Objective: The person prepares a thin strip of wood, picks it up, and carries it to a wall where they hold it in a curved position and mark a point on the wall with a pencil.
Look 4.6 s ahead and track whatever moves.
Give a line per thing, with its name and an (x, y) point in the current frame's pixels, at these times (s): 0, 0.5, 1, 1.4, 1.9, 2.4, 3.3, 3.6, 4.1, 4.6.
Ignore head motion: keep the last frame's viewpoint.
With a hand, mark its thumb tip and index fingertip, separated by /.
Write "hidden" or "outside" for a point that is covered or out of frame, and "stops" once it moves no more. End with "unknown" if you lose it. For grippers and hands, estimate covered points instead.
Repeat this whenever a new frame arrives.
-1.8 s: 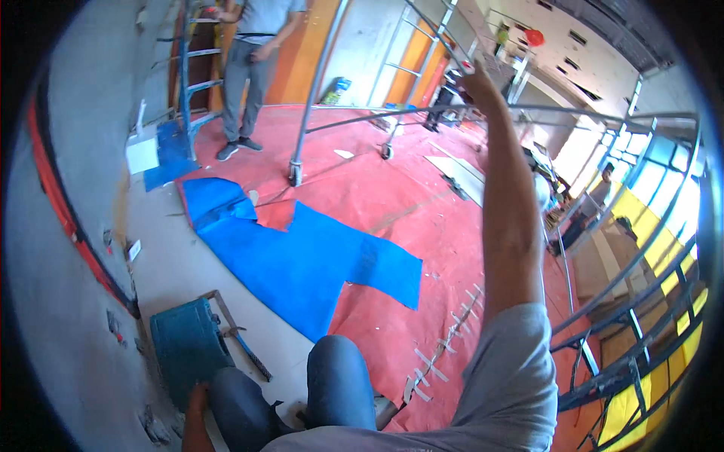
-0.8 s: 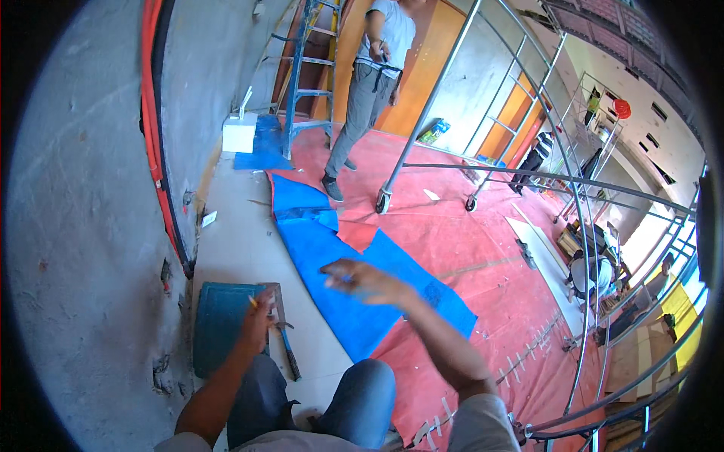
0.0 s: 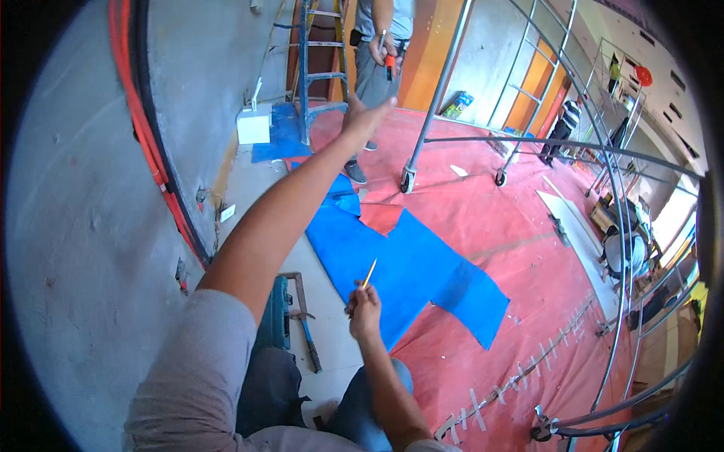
yellow pencil: (369, 275) (362, 279) (386, 286) (419, 314) (410, 302) (344, 293) (245, 278) (243, 295) (256, 301) (330, 310)
red chalk line reel with blue wheel: (390, 67) (369, 84) (358, 310) (387, 338) (377, 326) (316, 323) (240, 296) (253, 298) stops
teal toolbox with hinged lid: (273, 316) (273, 316) (273, 316) (254, 328) (239, 319) (217, 319) (212, 315) (215, 312) (218, 315) (224, 318)
left hand: (392, 100)/(361, 96) (369, 92)/(356, 97) (358, 322)/(359, 322) (306, 362)/(303, 357) (226, 357)/(226, 343) (175, 336)/(169, 320) (179, 332)/(177, 320) (176, 336)/(174, 323) stops
right hand: (360, 286)/(355, 283) (355, 288)/(349, 287) (376, 290)/(366, 296) (405, 319)/(399, 323) (396, 308)/(393, 309) (334, 304)/(339, 313) (246, 287)/(250, 283) (250, 299)/(254, 294) (268, 303)/(261, 299) (327, 321)/(334, 323)

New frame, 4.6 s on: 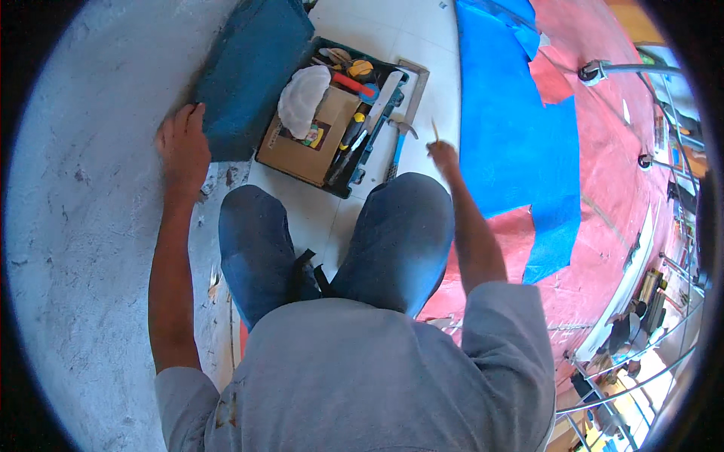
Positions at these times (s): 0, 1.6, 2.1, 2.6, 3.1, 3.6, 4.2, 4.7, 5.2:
yellow pencil: (436, 132) (401, 159) (414, 130) (441, 144) (493, 315) (501, 387) (520, 345) (618, 259) (621, 242)
teal toolbox with hinged lid: (290, 96) (291, 89) (302, 87) (329, 111) stops
left hand: (195, 131)/(200, 105) (202, 131)/(206, 105) (221, 136)/(223, 109) (341, 192)/(337, 146) (375, 240)/(358, 184) (271, 411)/(244, 353) (157, 412)/(124, 342) (423, 394)/(279, 273) (559, 85)/(431, 42)
right hand: (425, 144)/(430, 150) (413, 145)/(392, 126) (414, 130)/(393, 135) (423, 156)/(402, 155) (464, 283)/(456, 284) (482, 394)/(482, 395) (506, 364)/(503, 366) (605, 284)/(602, 284) (616, 253)/(609, 255)

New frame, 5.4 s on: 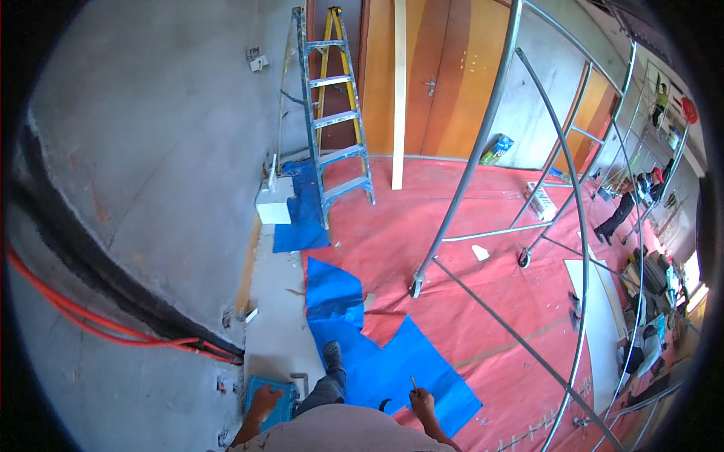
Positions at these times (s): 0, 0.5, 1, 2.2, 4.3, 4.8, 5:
yellow pencil: (414, 384) (401, 282) (399, 187) (417, 66) hidden hidden hidden
left hand: (283, 392)/(272, 388) (286, 296)/(274, 293) (322, 225)/(311, 226) (342, 148)/(335, 146) (405, 163)/(399, 177) (409, 187)/(411, 206) (415, 213)/(418, 235)
right hand: (411, 393)/(414, 393) (403, 290)/(405, 292) (398, 191)/(401, 195) (412, 64)/(412, 66) unknown

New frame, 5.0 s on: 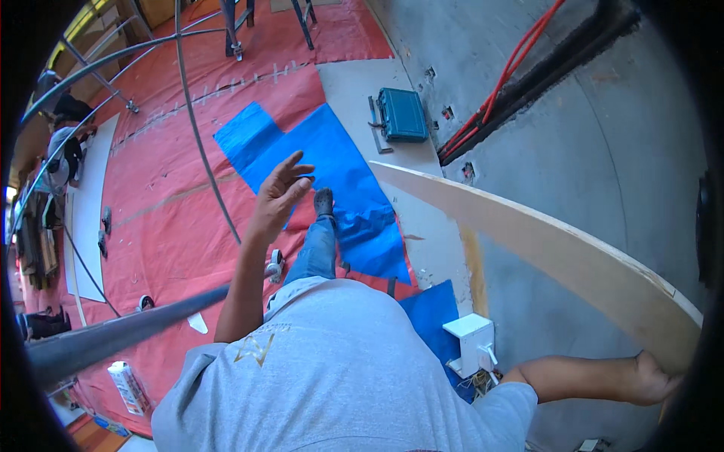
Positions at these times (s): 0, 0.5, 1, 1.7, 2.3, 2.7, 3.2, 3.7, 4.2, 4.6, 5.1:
yellow pencil: hidden (699, 245) (617, 76) (510, 39) (430, 64) (411, 57) (373, 96) (390, 97) (397, 89) (401, 88) (374, 64)
long thin wood strip: hidden (529, 117) (501, 53) (495, 34) (455, 87) (419, 70) (372, 66) (380, 66) (398, 86) (394, 60) (389, 50)
left hand: (306, 181)/(302, 155) (316, 55)/(316, 54) (369, 14)/(371, 20) outside (398, 9)/(400, 8) (408, 32)/(409, 37) (379, 38)/(372, 38) (385, 31)/(378, 29) (387, 29)/(382, 30) (395, 24)/(389, 22) (393, 23)/(388, 22)

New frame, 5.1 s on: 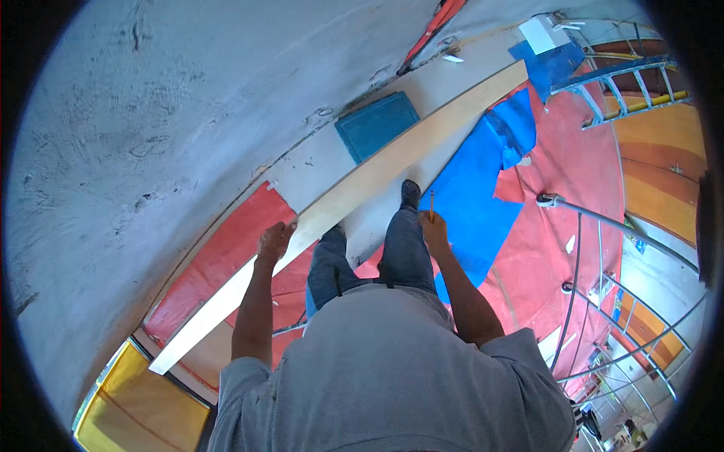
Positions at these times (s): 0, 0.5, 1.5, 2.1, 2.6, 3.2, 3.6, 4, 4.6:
yellow pencil: (432, 206) (383, 253) (426, 187) (501, 139) (573, 113) (588, 69) (596, 48) (607, 32) (607, 17)
long thin wood strip: (343, 198) (312, 226) (417, 156) (487, 115) (544, 103) (581, 43) (595, 30) (606, 19) (604, 7)
left hand: (295, 225)/(284, 234) (265, 253)/(256, 259) (266, 236)/(267, 232) (314, 206)/(311, 206) (420, 174)/(405, 180) (513, 89)/(497, 100) (556, 57)/(541, 65) (584, 30)/(573, 35) (583, 5)/(579, 11)
right hand: (420, 212)/(419, 215) (385, 257)/(388, 256) (413, 193)/(408, 198) (491, 135)/(479, 135) (569, 109)/(559, 101) (586, 68)/(576, 72) (596, 43)/(584, 40) (607, 25)/(599, 20) (606, 8)/(599, 5)

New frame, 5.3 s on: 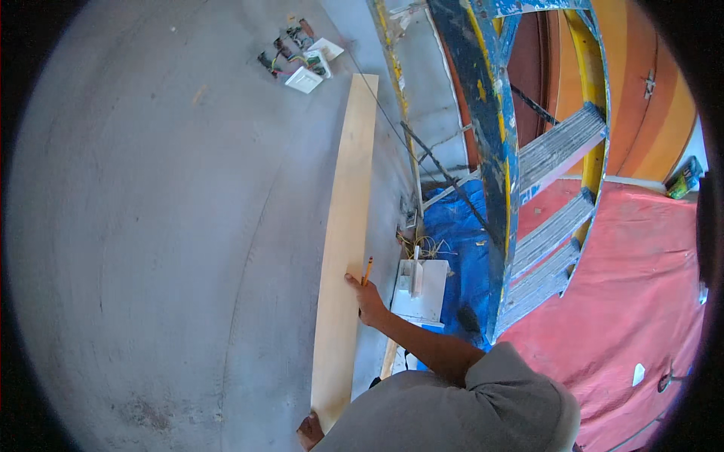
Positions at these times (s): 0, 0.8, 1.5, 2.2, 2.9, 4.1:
yellow pencil: (366, 271) (368, 233) (366, 235) (368, 239) (379, 240) (375, 263)
long thin wood strip: (344, 249) (344, 215) (342, 222) (343, 225) (354, 225) (361, 218)
left hand: (315, 414)/(318, 422) (305, 402)/(310, 416) (302, 405)/(306, 417) (309, 409)/(312, 416) (320, 404)/(322, 411) (366, 375)/(364, 380)
right hand: (348, 275)/(344, 277) (349, 237)/(340, 239) (347, 238)/(338, 238) (348, 243)/(338, 247) (356, 247)/(350, 249) (369, 285)/(370, 286)

